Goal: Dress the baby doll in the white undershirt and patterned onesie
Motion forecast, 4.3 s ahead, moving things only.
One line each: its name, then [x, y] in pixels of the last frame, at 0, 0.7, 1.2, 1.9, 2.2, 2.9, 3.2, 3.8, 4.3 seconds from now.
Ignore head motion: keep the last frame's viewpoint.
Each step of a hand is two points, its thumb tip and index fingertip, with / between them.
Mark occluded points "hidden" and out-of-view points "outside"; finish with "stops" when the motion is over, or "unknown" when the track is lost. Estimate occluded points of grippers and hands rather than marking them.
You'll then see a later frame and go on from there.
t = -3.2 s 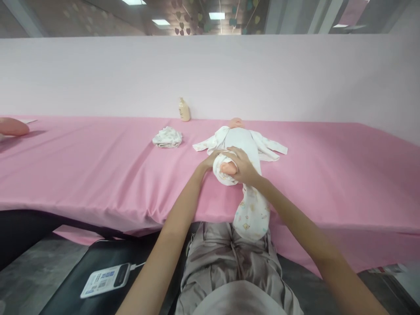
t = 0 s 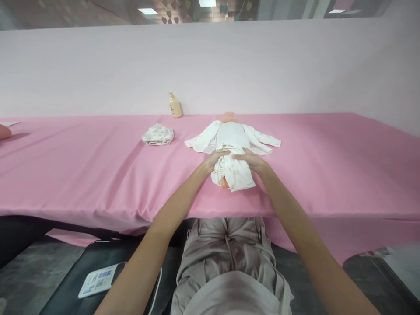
patterned baby pants: [233, 172] [228, 168] [229, 168] [229, 168] [229, 167] [227, 169] [228, 166] [225, 166] [242, 170]
left hand: [232, 153]/[234, 151] [228, 154]/[232, 153] [229, 156]/[234, 150] [232, 154]/[234, 149] [232, 155]/[235, 149] [231, 153]/[230, 154] [231, 151]/[229, 155] [230, 151]/[229, 152] [242, 167]/[238, 168]
right hand: [230, 155]/[230, 151] [231, 160]/[230, 153] [235, 151]/[231, 148] [236, 148]/[234, 148] [234, 145]/[233, 150] [234, 148]/[233, 150] [250, 148]/[244, 143] [238, 158]/[240, 145] [241, 151]/[243, 144]

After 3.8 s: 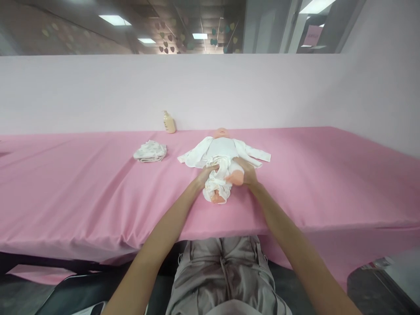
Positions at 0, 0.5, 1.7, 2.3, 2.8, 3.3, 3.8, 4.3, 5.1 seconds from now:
patterned baby pants: [218, 182] [234, 186] [233, 181] [234, 180] [231, 179] [232, 178] [235, 172] [236, 180] [233, 185]
left hand: [222, 167]/[221, 167] [234, 183]/[230, 184] [232, 179]/[233, 170] [233, 177]/[230, 169] [227, 170]/[227, 169] [225, 171]/[228, 168] [240, 185]/[242, 182] [228, 170]/[229, 173] [230, 173]/[232, 170]

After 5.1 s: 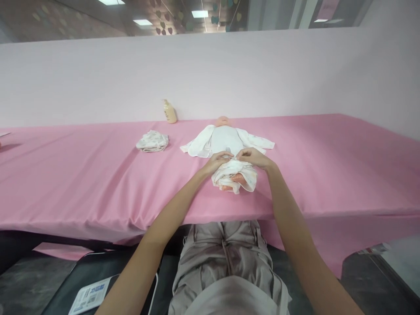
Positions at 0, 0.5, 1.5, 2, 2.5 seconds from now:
left hand: [231, 161]/[233, 158] [220, 160]/[210, 165] [219, 148]/[219, 151] [217, 148]/[224, 148] [211, 150]/[207, 153]
right hand: [237, 158]/[241, 160] [242, 152]/[249, 155] [244, 146]/[243, 148] [244, 146]/[241, 148] [246, 149]/[246, 146]

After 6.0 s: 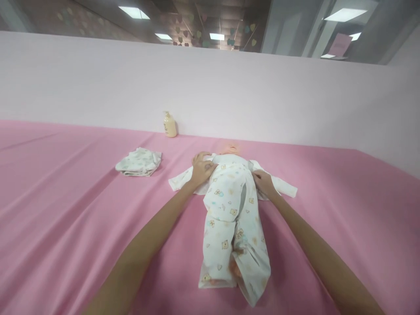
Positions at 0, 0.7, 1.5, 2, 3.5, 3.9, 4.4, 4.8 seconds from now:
left hand: [218, 164]/[213, 170] [211, 157]/[209, 159] [237, 164]/[244, 161] [239, 172]/[239, 164] [233, 154]/[235, 155] [233, 154]/[234, 152] [231, 154]/[234, 152] [234, 150]/[235, 147]
right hand: [251, 173]/[255, 180] [249, 161]/[250, 167] [258, 158]/[260, 156] [244, 157]/[246, 156] [239, 153]/[237, 155] [237, 153]/[234, 156] [241, 151]/[238, 155] [237, 145]/[237, 151]

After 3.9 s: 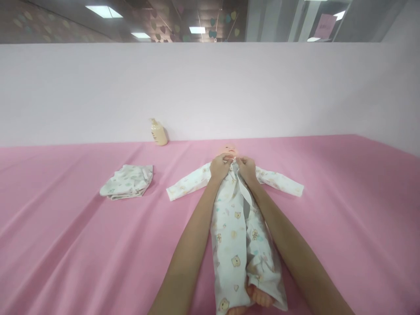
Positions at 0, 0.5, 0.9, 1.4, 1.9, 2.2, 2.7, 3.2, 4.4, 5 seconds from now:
left hand: [231, 160]/[233, 156] [230, 160]/[232, 156] [232, 155]/[233, 151] [230, 157]/[231, 153] [231, 156]/[230, 155] [229, 157]/[230, 155] [232, 162]/[233, 152] [229, 164]/[233, 151] [224, 168]/[227, 171] [229, 170]/[237, 168]
right hand: [236, 158]/[233, 160] [240, 155]/[238, 160] [235, 149]/[236, 156] [236, 156]/[235, 159] [230, 159]/[234, 157] [231, 159]/[233, 158] [231, 161]/[232, 159] [233, 160]/[232, 159] [227, 169]/[234, 172] [235, 168]/[240, 171]

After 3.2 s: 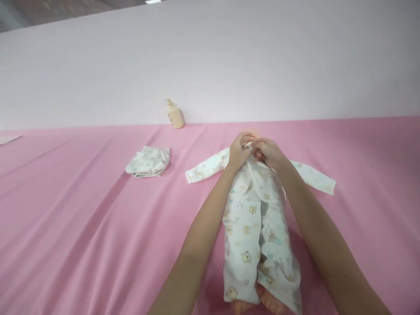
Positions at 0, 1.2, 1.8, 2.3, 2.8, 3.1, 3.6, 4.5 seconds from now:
left hand: [247, 150]/[253, 136] [241, 154]/[244, 157] [247, 157]/[255, 155] [249, 158]/[251, 159] [249, 159]/[251, 160] [252, 155]/[255, 155] [250, 154]/[253, 149] [249, 153]/[250, 146]
right hand: [252, 146]/[251, 144] [244, 155]/[252, 159] [254, 155]/[260, 159] [262, 156]/[259, 157] [261, 157]/[261, 158] [259, 151]/[262, 156] [258, 151]/[261, 156] [256, 158]/[253, 155]

